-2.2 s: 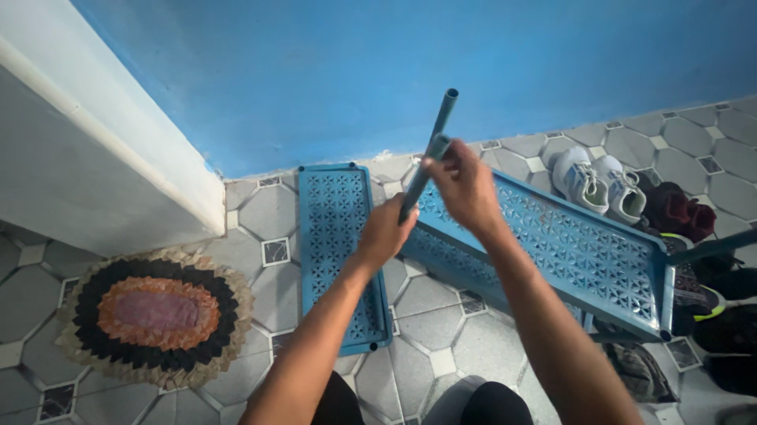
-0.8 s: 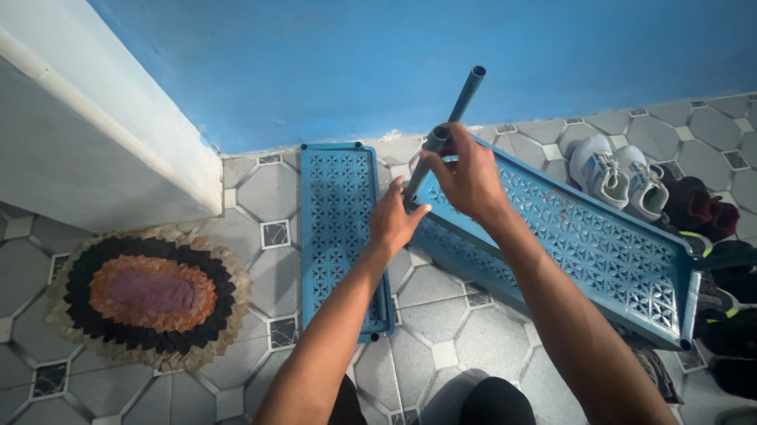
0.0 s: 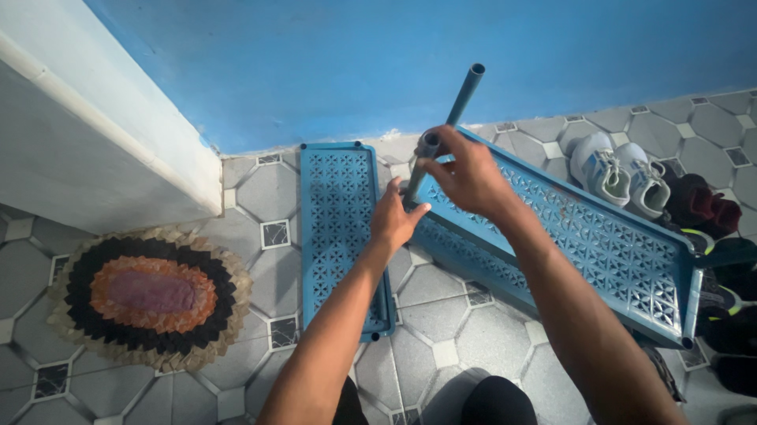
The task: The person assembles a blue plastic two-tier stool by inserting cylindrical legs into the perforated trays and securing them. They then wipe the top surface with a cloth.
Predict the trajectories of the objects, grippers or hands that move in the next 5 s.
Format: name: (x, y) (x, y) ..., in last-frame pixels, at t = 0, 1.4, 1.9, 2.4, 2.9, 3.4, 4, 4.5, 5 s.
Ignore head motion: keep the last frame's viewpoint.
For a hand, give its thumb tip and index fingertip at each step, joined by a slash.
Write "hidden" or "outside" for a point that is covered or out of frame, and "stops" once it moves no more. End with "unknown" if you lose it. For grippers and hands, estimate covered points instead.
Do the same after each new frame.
blue cylindrical leg: (419, 172) (422, 177) (422, 176) (436, 159) (424, 182) (446, 161) (427, 183) (439, 162) (420, 178)
left hand: (430, 207)/(397, 178) (431, 206)/(414, 181) (428, 211)/(413, 189) (429, 203)/(423, 188) (433, 212)/(424, 194) (425, 204)/(426, 192) (432, 212)/(425, 198) (424, 206)/(413, 191) (424, 209)/(409, 202)
right hand: (423, 161)/(426, 142) (409, 142)/(417, 163) (411, 130)/(417, 160) (431, 128)/(423, 159) (413, 144)/(425, 171) (439, 129)/(429, 157) (415, 141)/(424, 169) (433, 130)/(427, 161) (412, 138)/(417, 161)

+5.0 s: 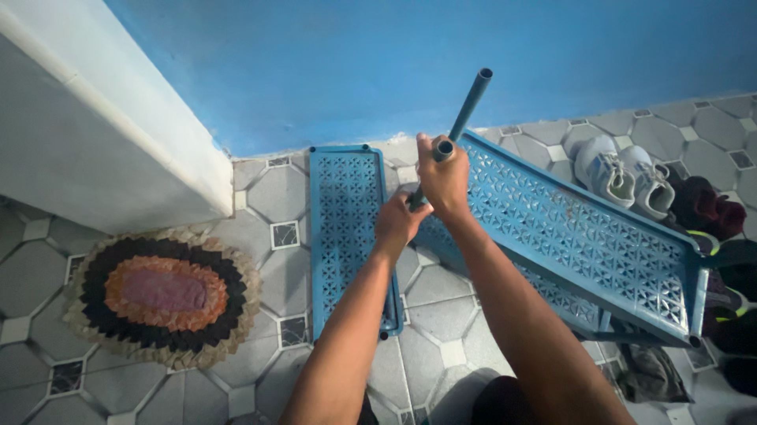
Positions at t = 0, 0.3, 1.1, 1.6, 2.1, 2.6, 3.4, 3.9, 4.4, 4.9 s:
blue cylindrical leg: (393, 297) (393, 297) (393, 297) (378, 274) (385, 264) (543, 285) outside outside outside outside
left hand: (431, 208)/(416, 202) (404, 209)/(398, 208) (369, 268)/(369, 277) (376, 276)/(366, 272) (396, 256)/(384, 260) (517, 272)/(512, 255) (667, 358)/(675, 311) (632, 355)/(690, 315) (626, 325)/(693, 324) (622, 332)/(692, 321)
right hand: (421, 138)/(426, 160) (431, 203)/(458, 182) (390, 298)/(382, 282) (389, 312)/(386, 307) (390, 301)/(398, 287) (521, 271)/(537, 258) outside outside outside outside

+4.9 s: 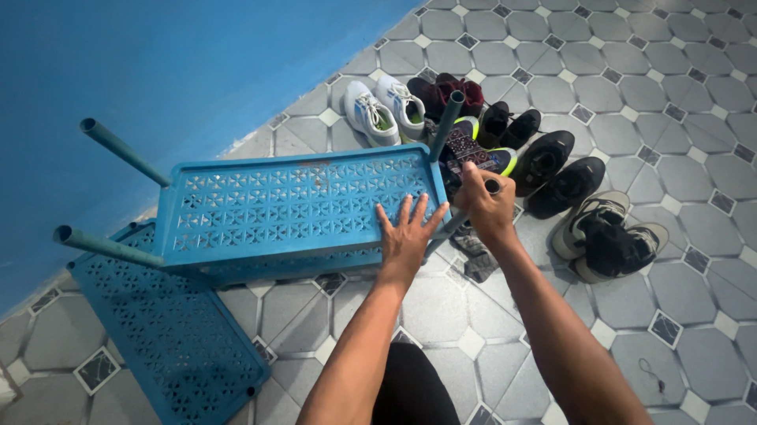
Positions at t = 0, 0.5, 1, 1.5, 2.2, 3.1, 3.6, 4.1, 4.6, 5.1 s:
blue cylindrical leg: (464, 214) (485, 196) (470, 208) (483, 198) (468, 210) (466, 216) (476, 226) (466, 218) stops
left hand: (416, 245)/(445, 204) (412, 236)/(447, 204) (419, 235)/(447, 205) (416, 235)/(449, 204) (418, 236)/(447, 204) (415, 254)/(439, 214) (389, 260)/(384, 229) (244, 291)/(234, 268) (123, 381)/(78, 361) (130, 405)/(93, 393)
right hand: (470, 165)/(464, 196) (479, 165)/(463, 193) (460, 177)/(469, 206) (482, 164)/(466, 188) (463, 174)/(466, 204) (476, 168)/(466, 198) (476, 185)/(494, 186) (359, 245)/(369, 233) (185, 331)/(197, 318) (177, 351)/(192, 337)

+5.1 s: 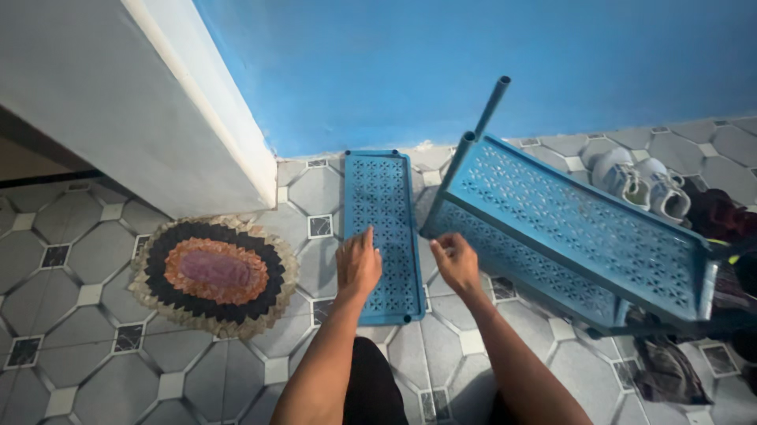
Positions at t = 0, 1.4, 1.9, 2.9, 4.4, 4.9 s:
blue perforated plastic tray: (383, 234) (383, 236) (372, 230) (489, 135) (677, 199) (668, 209)
left hand: (378, 252)/(369, 227) (355, 262)/(338, 275) (325, 243)/(331, 261) (455, 151)/(453, 139) (719, 252)/(699, 238) (673, 211)/(656, 205)
right hand: (433, 243)/(441, 242) (422, 278)/(421, 283) (427, 268)/(425, 271) (615, 220)/(600, 220) outside outside

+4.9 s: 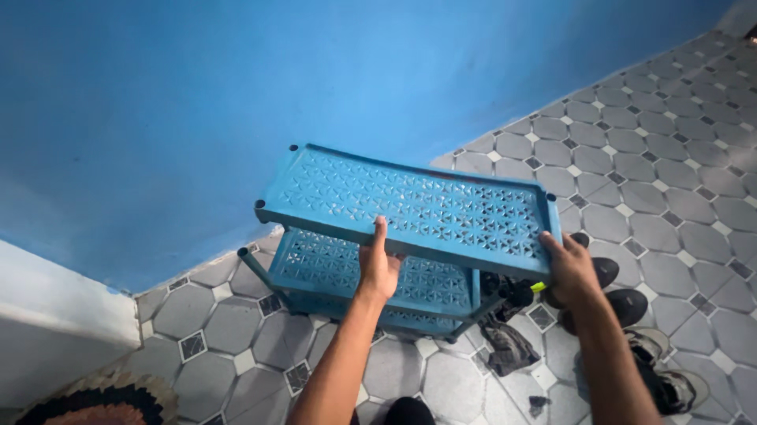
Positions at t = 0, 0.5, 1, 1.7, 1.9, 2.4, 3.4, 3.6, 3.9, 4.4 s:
blue perforated plastic tray: (412, 210) (403, 208) (399, 202) (403, 180) (402, 181) (405, 182) (399, 206) (401, 206) stops
left hand: (380, 224)/(382, 218) (365, 226)/(368, 228) (364, 211)/(367, 213) (373, 166)/(379, 169) (375, 168)/(380, 175) (376, 170)/(379, 177) (359, 225)/(365, 225) (360, 225)/(366, 226) (360, 234)/(353, 230) (395, 260)/(425, 211)
right hand: (545, 233)/(536, 233) (539, 233)/(532, 230) (544, 226)/(539, 237) (558, 201)/(559, 209) (554, 206)/(565, 218) (553, 209)/(563, 223) (541, 228)/(540, 233) (538, 214)/(548, 205) (540, 210)/(547, 196) (540, 210)/(548, 197)

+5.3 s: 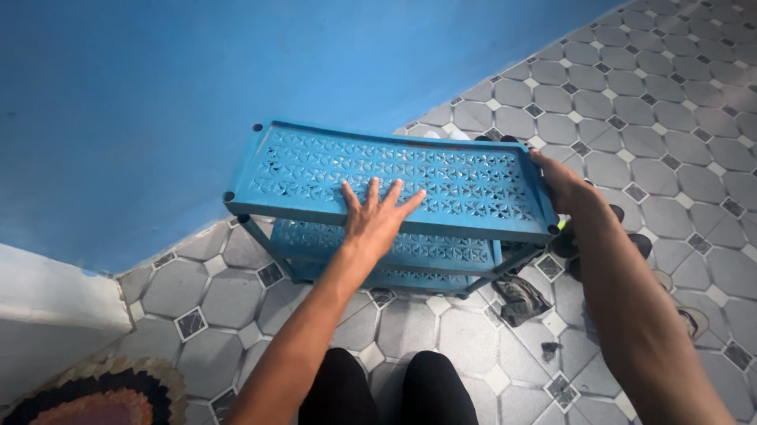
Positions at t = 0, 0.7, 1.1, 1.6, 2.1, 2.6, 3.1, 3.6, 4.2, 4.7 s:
blue perforated plastic tray: (393, 181) (392, 179) (390, 178) (391, 177) (389, 175) (392, 175) (382, 175) stops
left hand: (380, 217)/(424, 191) (391, 213)/(428, 191) (387, 213)/(428, 191) (392, 210)/(430, 191) (395, 219)/(428, 186) (507, 244)/(543, 200) (529, 236)/(547, 222) (514, 232)/(548, 213) (502, 227)/(545, 210) (512, 225)/(549, 209)
right hand: (532, 153)/(517, 173) (535, 153)/(515, 165) (533, 153)/(520, 171) (535, 148)/(529, 173) (545, 161)/(532, 181) (562, 222)/(550, 213) (525, 253)/(527, 235) (522, 249)/(518, 234) stops

